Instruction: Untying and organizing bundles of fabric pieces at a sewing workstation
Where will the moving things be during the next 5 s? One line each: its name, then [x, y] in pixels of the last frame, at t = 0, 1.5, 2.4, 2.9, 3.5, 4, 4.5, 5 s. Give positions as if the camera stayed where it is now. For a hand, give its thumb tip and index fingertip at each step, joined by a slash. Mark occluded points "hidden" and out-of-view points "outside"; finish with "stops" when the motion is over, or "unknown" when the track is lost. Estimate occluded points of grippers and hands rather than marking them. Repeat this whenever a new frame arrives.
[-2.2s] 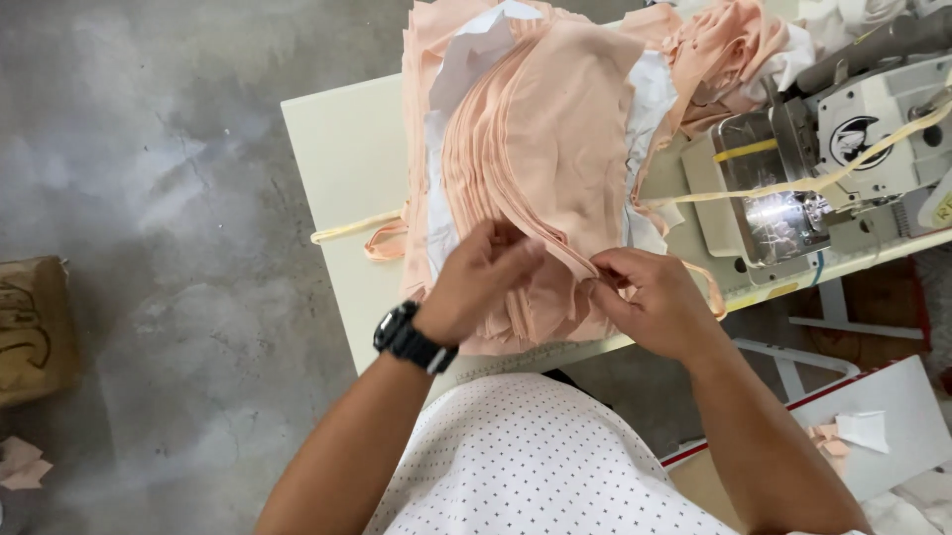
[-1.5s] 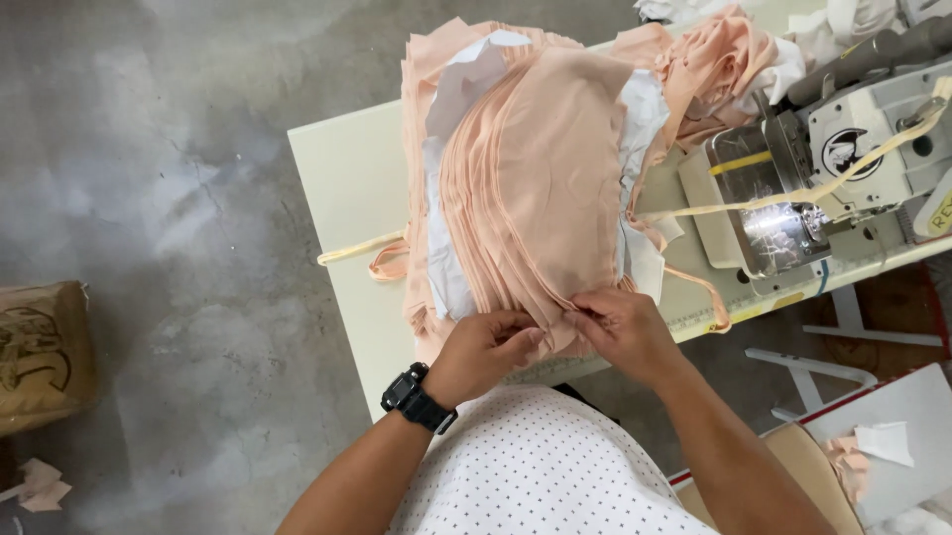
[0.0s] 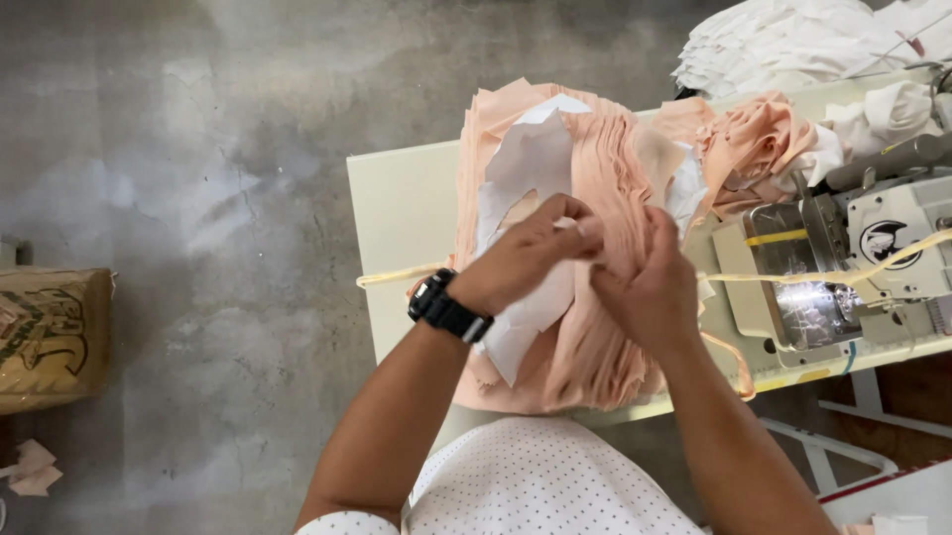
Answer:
stack of curved peach fabric pieces: [613, 245] [597, 254] [594, 255] [598, 255] [600, 256] [596, 257] [650, 260] [693, 255]
large white paper pattern piece: [524, 223] [502, 194] [479, 168] [496, 144] [449, 174] [394, 247] [487, 197] [364, 225]
left hand: [589, 216]/[586, 213] [489, 193]/[499, 195] [475, 196]/[438, 138] [504, 185]/[507, 179] [457, 185]/[462, 181] [401, 214]/[389, 227] [563, 194]/[545, 148] [385, 217]/[361, 219]
right hand: [587, 269]/[646, 206] [539, 267]/[520, 235] [533, 277]/[521, 240] [540, 276]/[521, 235] [540, 281]/[527, 237] [567, 269]/[616, 189] [661, 270]/[698, 230] [741, 243]/[757, 217]

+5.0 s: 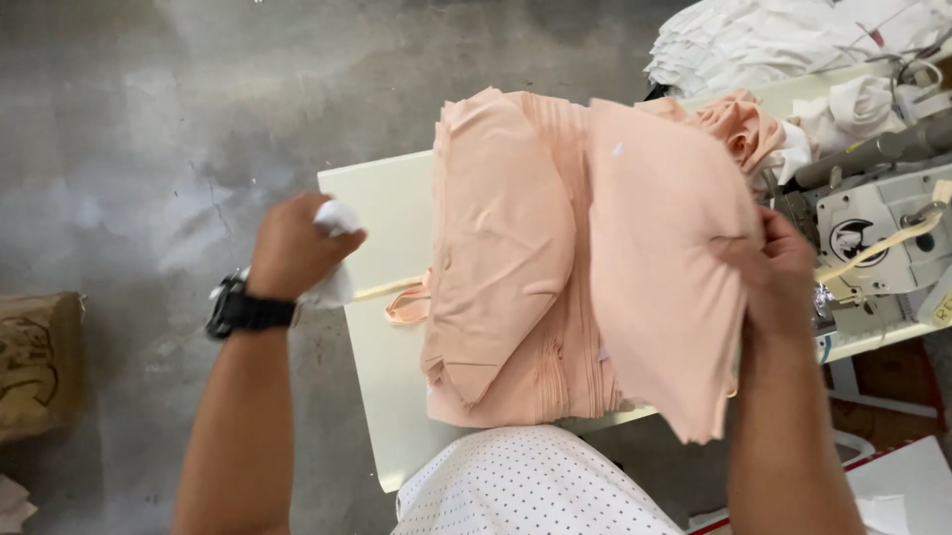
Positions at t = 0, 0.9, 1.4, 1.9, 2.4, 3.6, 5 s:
stack of curved peach fabric pieces: [669, 260] [514, 256] [509, 267] [510, 263] [510, 264] [511, 270] [493, 273]
large white paper pattern piece: [335, 245] [292, 419] [418, 421] [437, 411] [438, 401] [458, 415] [419, 429]
left hand: [358, 234]/[332, 237] [328, 402]/[311, 401] [443, 415]/[448, 379] [466, 399]/[451, 382] [466, 399]/[452, 381] [466, 420]/[475, 364] [444, 424]/[461, 395]
right hand: [715, 248]/[730, 220] [427, 330]/[454, 245] [506, 381]/[521, 279] [494, 389]/[508, 330] [505, 379]/[514, 339] [555, 315]/[562, 287] [486, 396]/[491, 383]

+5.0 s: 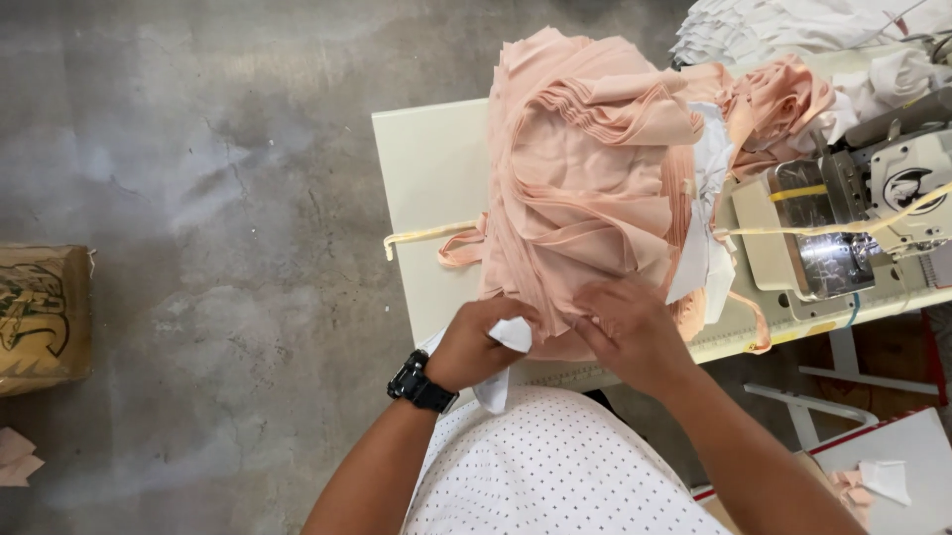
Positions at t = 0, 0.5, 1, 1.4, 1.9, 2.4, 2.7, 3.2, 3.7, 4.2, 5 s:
stack of curved peach fabric pieces: [583, 193] [587, 195] [586, 200] [586, 198] [585, 198] [584, 201] [585, 199] [582, 205] [613, 194] [610, 188] [637, 129]
large white paper pattern piece: [503, 345] [522, 318] [526, 349] [499, 342] [525, 350] [510, 338] [517, 346] [450, 328] [624, 342] [776, 327] [710, 127]
left hand: [526, 341]/[547, 312] [536, 320]/[546, 266] [530, 352]/[557, 315] [521, 349]/[536, 319] [534, 356]/[566, 301] [530, 340]/[548, 290] [530, 350]/[554, 293] [489, 314]/[480, 303] [626, 333]/[609, 328] [604, 104]/[577, 116] [613, 75]/[609, 67]
right hand: [570, 314]/[573, 303] [601, 293]/[588, 294] [622, 280]/[616, 284] [589, 306]/[589, 292] [594, 278]/[592, 252] [619, 291]/[626, 252] [594, 251]/[625, 194] [595, 357]/[586, 326] [654, 306]/[572, 274] [801, 290]/[765, 320] [704, 116]/[689, 122]

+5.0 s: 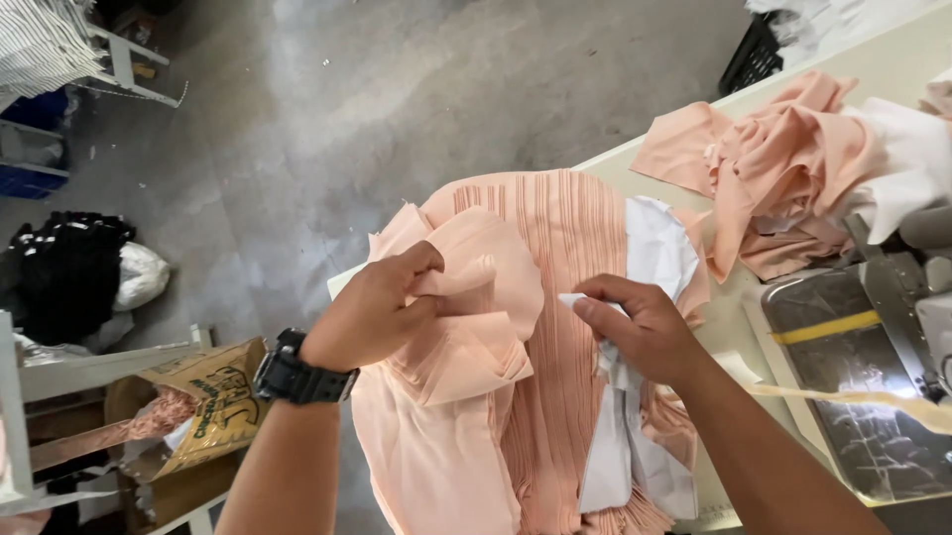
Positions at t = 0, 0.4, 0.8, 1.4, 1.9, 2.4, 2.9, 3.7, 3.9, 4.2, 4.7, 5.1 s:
stack of curved peach fabric pieces: [446, 379] [453, 353] [444, 349] [450, 355] [450, 355] [455, 353] [435, 378] [414, 391] [406, 404] [403, 418] [427, 408] [436, 399]
large white paper pattern piece: [595, 309] [525, 263] [544, 287] [563, 270] [563, 250] [599, 234] [576, 306] [574, 235] [546, 303] [542, 323] [546, 348] [536, 355]
left hand: [433, 296]/[438, 276] [456, 266]/[464, 228] [396, 302]/[392, 306] [400, 288]/[399, 296] [399, 336]/[395, 318] [393, 331]/[392, 329] [405, 451]/[390, 426] [385, 520]/[393, 527] [418, 505]/[397, 518] [409, 494]/[387, 521] [402, 512]/[401, 519] [379, 477]/[362, 445]
right hand: [581, 299]/[567, 305] [493, 295]/[482, 252] [500, 283]/[491, 272] [525, 260]/[517, 236] [522, 239]/[517, 228] [547, 239]/[550, 226] [531, 336]/[534, 322] [538, 241]/[535, 228] [512, 306]/[510, 287] [507, 317]/[508, 294] [514, 362]/[524, 338] [517, 366]/[518, 354]

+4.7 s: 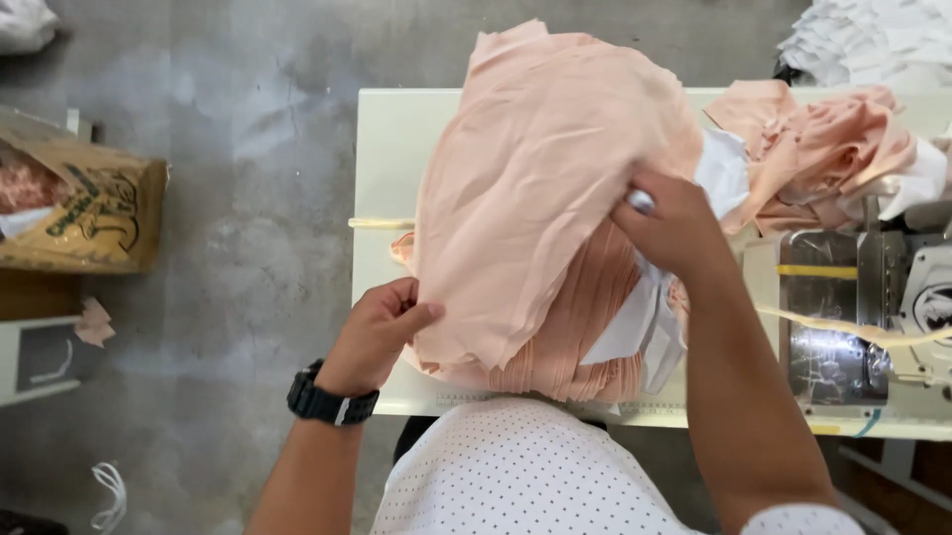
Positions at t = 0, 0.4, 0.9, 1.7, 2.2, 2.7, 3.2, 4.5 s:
stack of curved peach fabric pieces: [535, 201] [531, 203] [511, 190] [519, 205] [525, 205] [505, 200] [505, 180] [510, 196]
large white paper pattern piece: [641, 201] [630, 204] [611, 144] [645, 130] [669, 121] [613, 200] [560, 276] [601, 398]
left hand: [444, 304]/[438, 312] [436, 263]/[403, 239] [489, 216]/[414, 165] [445, 212]/[424, 166] [426, 185]/[427, 170] [403, 120]/[453, 165] [428, 114]/[476, 158] [642, 396]/[600, 406]
right hand: [608, 203]/[614, 190] [611, 206]/[607, 200] [595, 159]/[599, 148] [650, 112]/[665, 97] [639, 99]/[646, 116] [596, 176]/[588, 201] [562, 184]/[552, 199] [736, 518]/[718, 446]

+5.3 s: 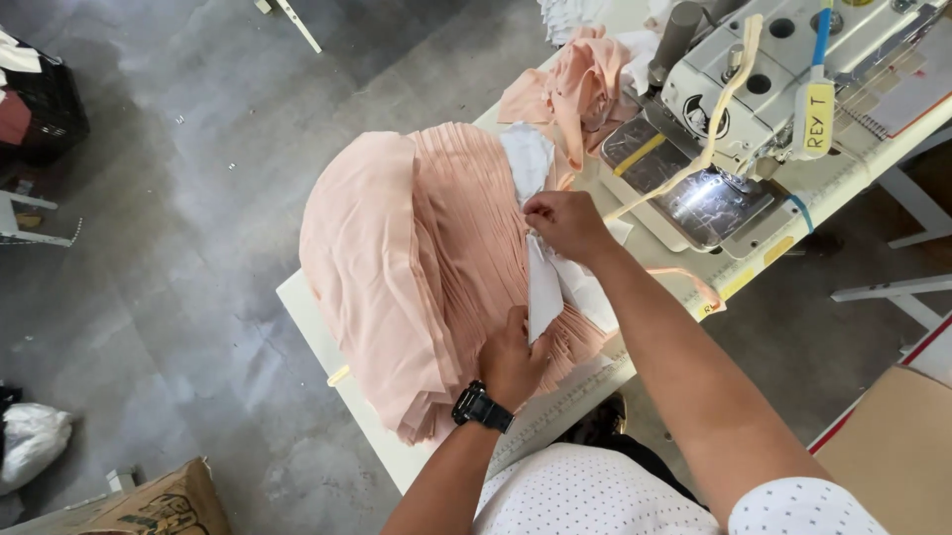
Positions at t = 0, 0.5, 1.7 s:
small white paper pattern piece: [543, 291] [549, 269] [645, 334]
left hand: [547, 334]/[530, 318] [555, 302]/[536, 287] [643, 329]/[647, 326]
right hand: [528, 218]/[525, 214] [579, 222]/[572, 213] [646, 360]/[643, 351]

